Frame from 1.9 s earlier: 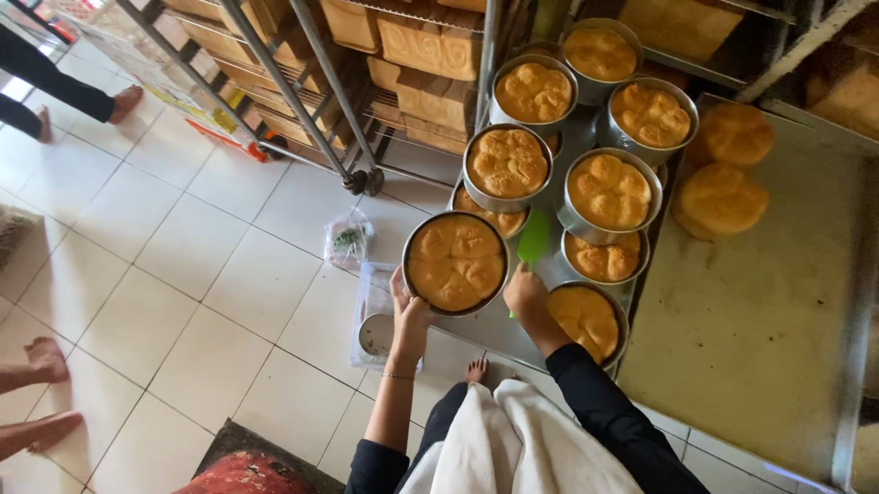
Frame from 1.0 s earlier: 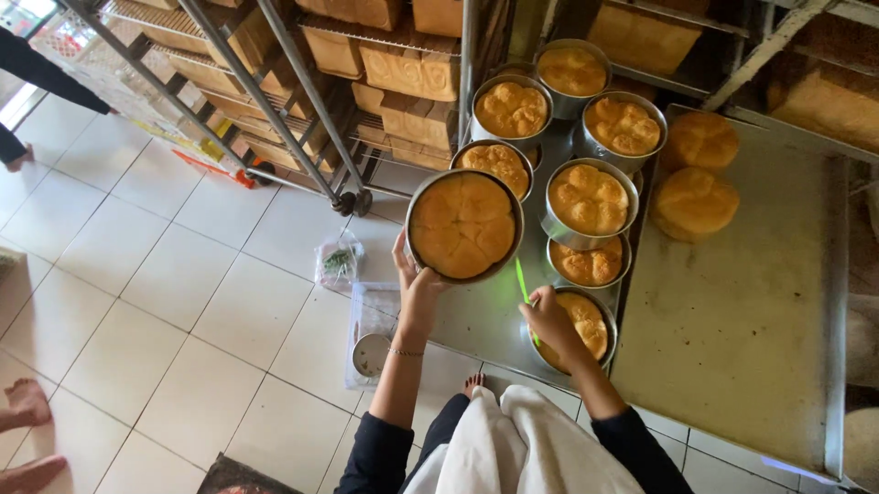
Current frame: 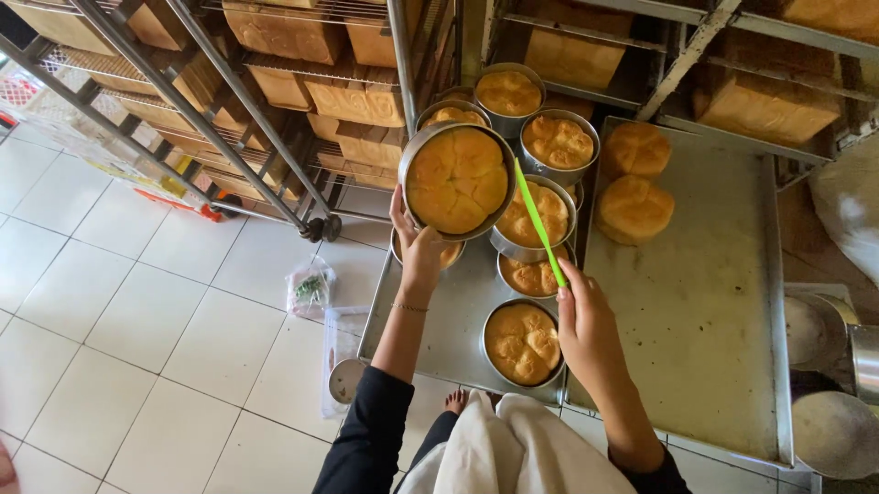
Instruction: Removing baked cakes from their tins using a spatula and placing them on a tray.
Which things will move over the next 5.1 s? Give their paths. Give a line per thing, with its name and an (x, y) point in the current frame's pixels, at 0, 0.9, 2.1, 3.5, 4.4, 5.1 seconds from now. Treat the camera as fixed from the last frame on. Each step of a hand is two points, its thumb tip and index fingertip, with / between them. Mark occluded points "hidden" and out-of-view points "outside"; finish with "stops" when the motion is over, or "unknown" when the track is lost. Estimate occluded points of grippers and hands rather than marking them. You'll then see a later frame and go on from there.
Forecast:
round metal cake tin: (457, 180) (469, 193) (464, 179) (452, 211) (467, 222) (440, 184)
round golden cake: (457, 180) (473, 195) (465, 179) (459, 210) (469, 229) (440, 184)
green spatula: (540, 224) (544, 201) (461, 238) (491, 185) (458, 221) (458, 270)
left hand: (437, 232)/(401, 184) (442, 240)/(419, 187) (433, 226)/(407, 173) (430, 246)/(411, 201) (430, 238)/(436, 184) (411, 222)/(391, 169)
right hand: (563, 290)/(563, 261) (560, 230)/(550, 220) (494, 253)/(476, 229) (513, 187)/(514, 176) (481, 205)/(486, 206) (520, 228)/(506, 221)

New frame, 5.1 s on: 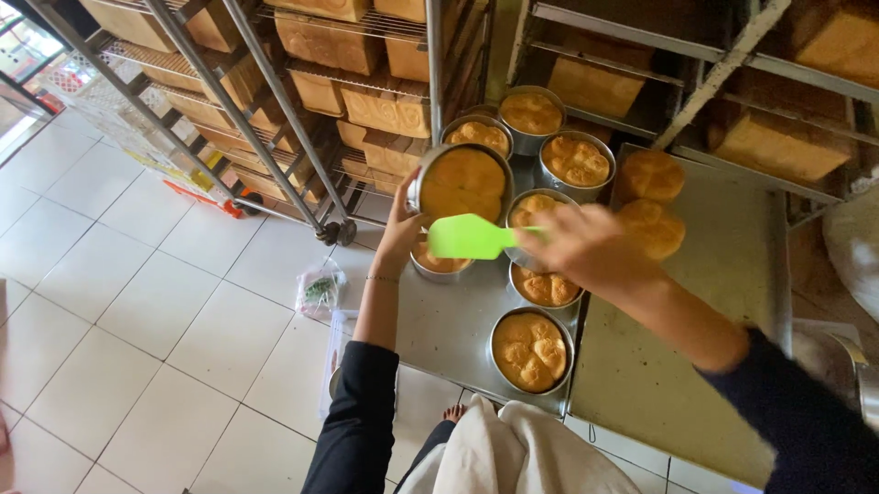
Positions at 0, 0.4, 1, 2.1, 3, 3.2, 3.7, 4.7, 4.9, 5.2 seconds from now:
round metal cake tin: (463, 187) (428, 176) (448, 185) (492, 160) (504, 159) (505, 158) (513, 155) (414, 183) (397, 241) (422, 325)
round golden cake: (463, 187) (431, 177) (450, 186) hidden hidden hidden (526, 199) (515, 225) (530, 237) (533, 246)
green spatula: (492, 237) (483, 312) (437, 327) (452, 352) stops
left hand: (431, 220)/(418, 168) (405, 220)/(377, 165) (419, 228)/(394, 174) (473, 215)/(494, 167) (491, 212)/(528, 170) (487, 211)/(528, 168) (485, 210)/(517, 157) (387, 202)/(360, 173) (354, 250)/(349, 234) (383, 310)/(382, 299)
right hand: (539, 229)/(527, 220) (496, 338)/(490, 319) (460, 359)/(450, 330) (549, 162)/(497, 145) (553, 178)/(518, 152) (554, 174)/(522, 149) (558, 177)/(524, 147) (568, 212)/(527, 180) (577, 224)/(535, 193) (570, 239)/(528, 208)

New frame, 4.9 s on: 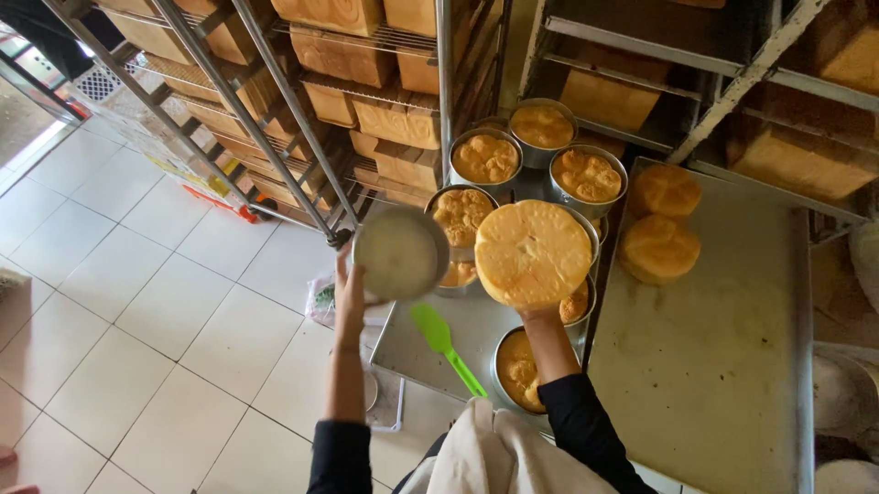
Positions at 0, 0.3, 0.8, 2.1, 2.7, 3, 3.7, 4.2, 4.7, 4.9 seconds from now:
round metal cake tin: (400, 254) (426, 337) (420, 335) (405, 331) stops
round golden cake: (532, 254) (537, 264) (535, 279) (606, 307) (659, 338) (666, 332) (710, 290) (722, 229) (707, 217) (715, 211)
left hand: (357, 263)/(352, 247) (386, 322)/(386, 310) (387, 325)/(385, 317) (584, 296)/(586, 282) (658, 308)/(661, 305) (660, 294)/(670, 297) (703, 248)/(701, 251) (741, 205)/(714, 205) (722, 212)/(693, 200) (755, 210)/(718, 186)
right hand: (579, 241)/(538, 209) (572, 256)/(530, 224) (572, 277)/(531, 242) (710, 294)/(664, 284) (759, 324)/(725, 309) (759, 324)/(726, 315) (807, 274)/(777, 267) (799, 211)/(779, 207) (782, 200)/(761, 192) (779, 195)/(755, 188)

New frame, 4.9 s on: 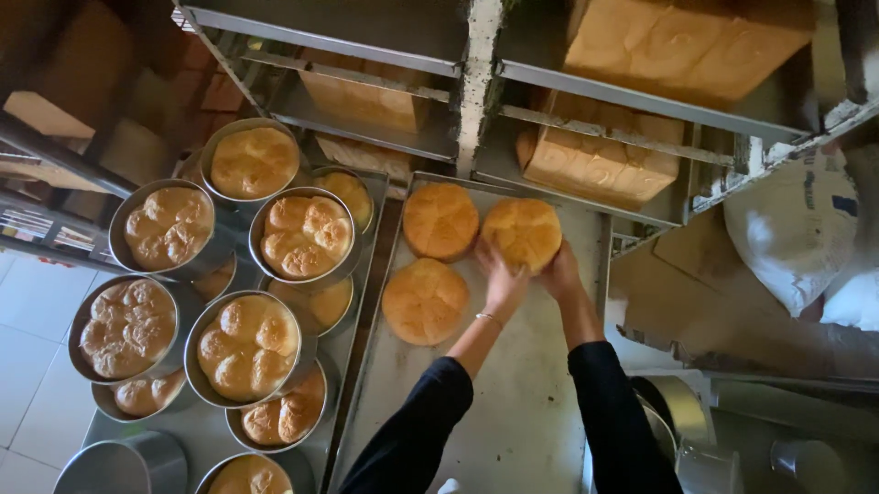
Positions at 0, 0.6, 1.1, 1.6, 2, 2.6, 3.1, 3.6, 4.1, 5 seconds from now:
round metal cake tin: (121, 468) (121, 468) (121, 468) (121, 468) (121, 468) (121, 468) (121, 468) (131, 491) outside outside
left hand: (526, 260)/(485, 232) (478, 346)/(460, 313) (365, 483)/(356, 459) outside outside outside outside outside outside outside
right hand: (557, 232)/(534, 223) (550, 313)/(541, 313) (424, 428)/(418, 411) outside outside outside outside outside outside outside

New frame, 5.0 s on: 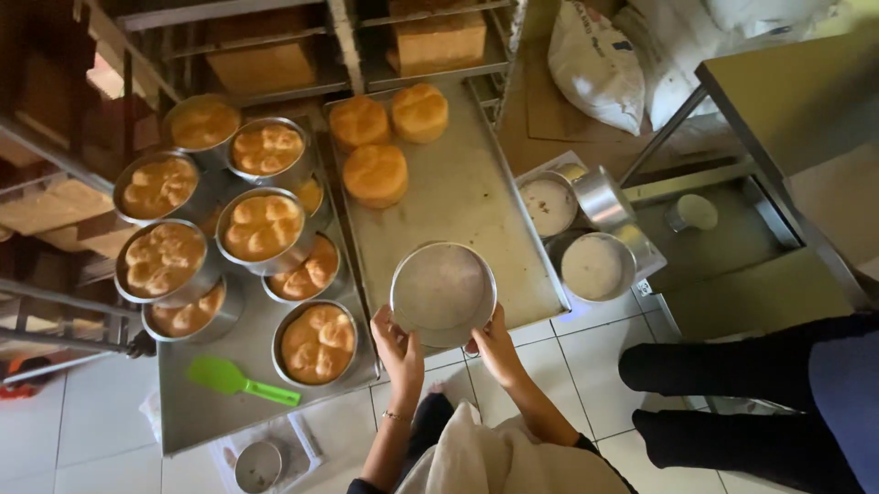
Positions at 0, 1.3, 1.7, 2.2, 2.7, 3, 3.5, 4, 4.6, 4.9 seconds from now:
round metal cake tin: (444, 295) (619, 249) (623, 255) (624, 263) (647, 239) (725, 203) (691, 207) (677, 219) (677, 235) (673, 227)
left hand: (414, 331)/(390, 305) (586, 270)/(570, 249) (590, 279)/(577, 262) (585, 290)/(574, 283) (602, 249)/(596, 239) (634, 232)/(632, 221) (645, 221)/(637, 209) (660, 229)/(628, 221) (642, 242)/(614, 231) (652, 236)/(631, 226)
right hand: (473, 322)/(485, 300) (661, 264)/(666, 239) (668, 265)/(669, 235) (673, 260)/(675, 231) (690, 238)/(695, 215) (744, 212)/(775, 187) (681, 232)/(715, 198) (681, 222)/(699, 197) (687, 224)/(693, 204) (681, 217)/(684, 197)

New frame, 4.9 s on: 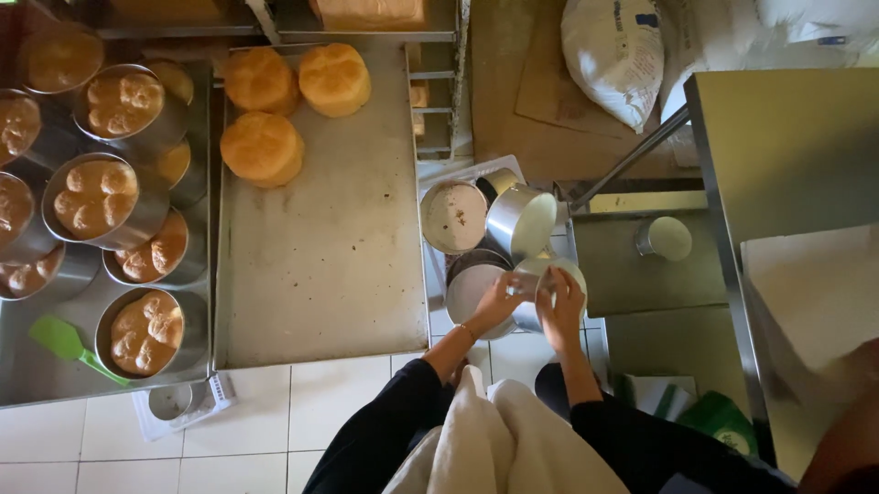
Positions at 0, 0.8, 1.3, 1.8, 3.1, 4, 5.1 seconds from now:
round metal cake tin: (548, 292) (538, 272) (542, 288) (550, 305) (542, 308) (456, 296) (456, 296)
left hand: (527, 295)/(517, 274) (519, 303)/(506, 268) (517, 309)/(505, 282) (517, 318)/(508, 295) (492, 329)/(490, 327) (114, 451)/(121, 433) (38, 391)/(39, 381)
right hand: (544, 290)/(555, 267) (556, 284)/(572, 276) (559, 291)/(580, 281) (574, 298)/(591, 297) (580, 319)/(581, 317) (284, 332)/(290, 310) (142, 335)/(146, 326)

